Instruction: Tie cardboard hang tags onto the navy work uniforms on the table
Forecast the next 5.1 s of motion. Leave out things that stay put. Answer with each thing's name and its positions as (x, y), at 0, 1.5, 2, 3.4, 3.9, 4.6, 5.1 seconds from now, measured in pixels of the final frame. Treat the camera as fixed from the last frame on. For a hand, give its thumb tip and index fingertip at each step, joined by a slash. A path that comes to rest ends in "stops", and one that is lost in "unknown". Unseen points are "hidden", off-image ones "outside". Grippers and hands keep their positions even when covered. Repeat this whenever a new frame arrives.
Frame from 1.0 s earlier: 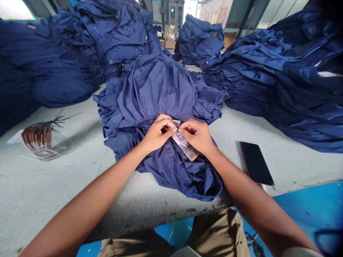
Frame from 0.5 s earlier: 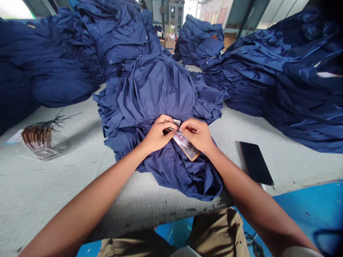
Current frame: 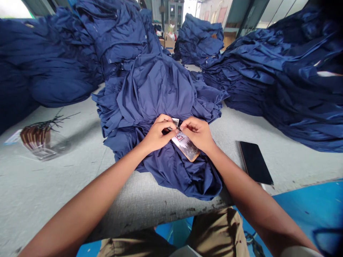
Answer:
left hand: (178, 131)/(177, 133) (174, 130)/(172, 135) (178, 131)/(178, 132) (176, 130)/(170, 136) (175, 128)/(171, 137) (176, 129)/(170, 138) (176, 129)/(176, 125)
right hand: (183, 129)/(182, 131) (179, 134)/(180, 135) (181, 131)/(182, 133) (179, 130)/(182, 134) (182, 132)/(181, 132) (178, 133)/(177, 136) (186, 128)/(185, 129)

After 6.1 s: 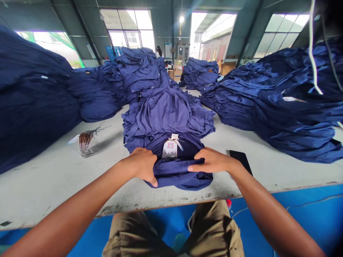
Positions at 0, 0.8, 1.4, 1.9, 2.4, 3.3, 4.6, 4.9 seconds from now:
navy work uniform: (174, 164) (169, 180) (171, 171) (161, 118) (163, 109) (165, 117) (163, 116) (163, 116)
left hand: (157, 189)/(151, 172) (145, 222)/(143, 194) (143, 181)/(141, 170) (140, 97)/(142, 101) (138, 83)/(143, 90) (162, 106)/(161, 103) (144, 131)/(146, 132) (108, 153)/(108, 152)
right hand: (188, 171)/(205, 168) (196, 200)/(200, 188) (206, 165)/(206, 161) (181, 131)/(184, 105) (182, 89)/(182, 98) (168, 105)/(171, 103) (152, 123)/(151, 125) (118, 149)/(116, 152)

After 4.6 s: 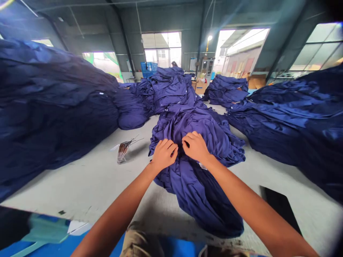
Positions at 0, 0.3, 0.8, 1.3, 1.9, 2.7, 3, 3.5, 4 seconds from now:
printed cardboard hang tag: hidden hidden hidden hidden (144, 151) (217, 179) (213, 178) (215, 184) (215, 185)
left hand: (176, 149)/(177, 149) (142, 164)/(142, 162) (130, 168)/(120, 156) (127, 168)/(119, 157) (126, 167)/(120, 158) (197, 168)/(197, 164) (204, 160)/(204, 157) (203, 162)/(201, 158) (202, 162)/(201, 157)
right hand: (184, 142)/(182, 142) (151, 162)/(149, 164) (126, 162)/(128, 154) (124, 156)/(129, 148) (148, 143)/(145, 141) (212, 165)/(203, 170) (211, 162)/(208, 158) (208, 167)/(210, 171) (205, 163)/(202, 164)

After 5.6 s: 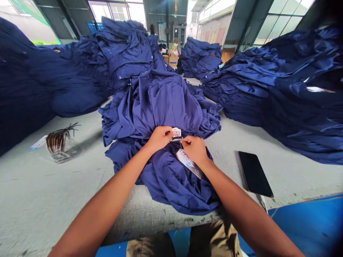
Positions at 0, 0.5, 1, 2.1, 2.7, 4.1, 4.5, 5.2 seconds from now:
printed cardboard hang tag: (190, 163) (188, 163) (189, 163) (187, 163) (188, 161) (195, 154) (192, 160) (189, 162)
left hand: (174, 133)/(171, 139) (174, 134)/(173, 139) (175, 133)/(172, 140) (175, 133)/(172, 139) (176, 133)/(179, 133) (176, 133)/(176, 135) (177, 132)/(176, 136) (175, 130)/(173, 132)
right hand: (183, 141)/(180, 144) (181, 136)/(178, 139) (185, 140)/(182, 141) (180, 136)/(179, 137) (182, 136)/(180, 136) (188, 146)/(190, 150) (188, 143)/(185, 145) (178, 133)/(176, 130)

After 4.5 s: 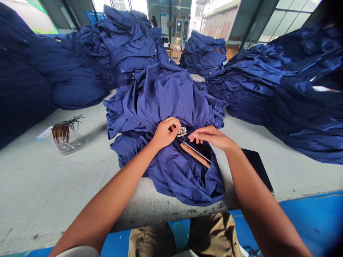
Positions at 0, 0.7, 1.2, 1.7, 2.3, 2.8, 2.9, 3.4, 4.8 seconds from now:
printed cardboard hang tag: (195, 154) (193, 156) (193, 153) (189, 143) (186, 137) (187, 139) (188, 139) (187, 137) (190, 140)
left hand: (182, 127)/(180, 130) (180, 124)/(177, 127) (182, 121)/(179, 124) (186, 115)/(184, 120) (181, 117)/(182, 117) (183, 119)/(184, 119) (186, 121)/(185, 123) (182, 119)/(181, 118) (184, 120)/(184, 122)
right hand: (192, 137)/(189, 139) (183, 127)/(181, 124) (180, 121)/(180, 123) (182, 110)/(182, 111) (184, 109)/(186, 110) (190, 107)/(191, 110) (192, 106)/(193, 108) (189, 121)/(189, 124) (188, 119)/(186, 121)

